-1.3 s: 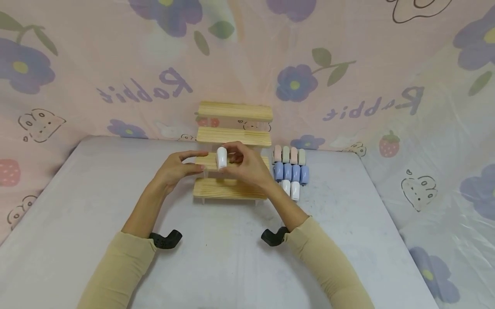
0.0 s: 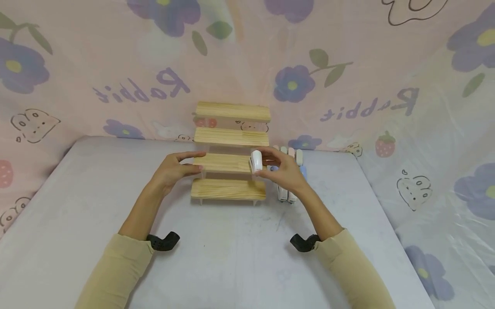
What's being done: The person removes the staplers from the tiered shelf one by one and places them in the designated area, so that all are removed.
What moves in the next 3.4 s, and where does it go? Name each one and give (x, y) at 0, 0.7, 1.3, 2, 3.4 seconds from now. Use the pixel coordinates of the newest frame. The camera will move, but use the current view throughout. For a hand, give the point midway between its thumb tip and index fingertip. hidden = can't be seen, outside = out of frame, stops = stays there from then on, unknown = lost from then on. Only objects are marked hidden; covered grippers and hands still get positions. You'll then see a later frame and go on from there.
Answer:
white mini stapler: (256, 161) (274, 164) (289, 172) (302, 181) (302, 192)
right hand: (259, 161) (278, 164) (292, 172) (305, 182) (303, 193)

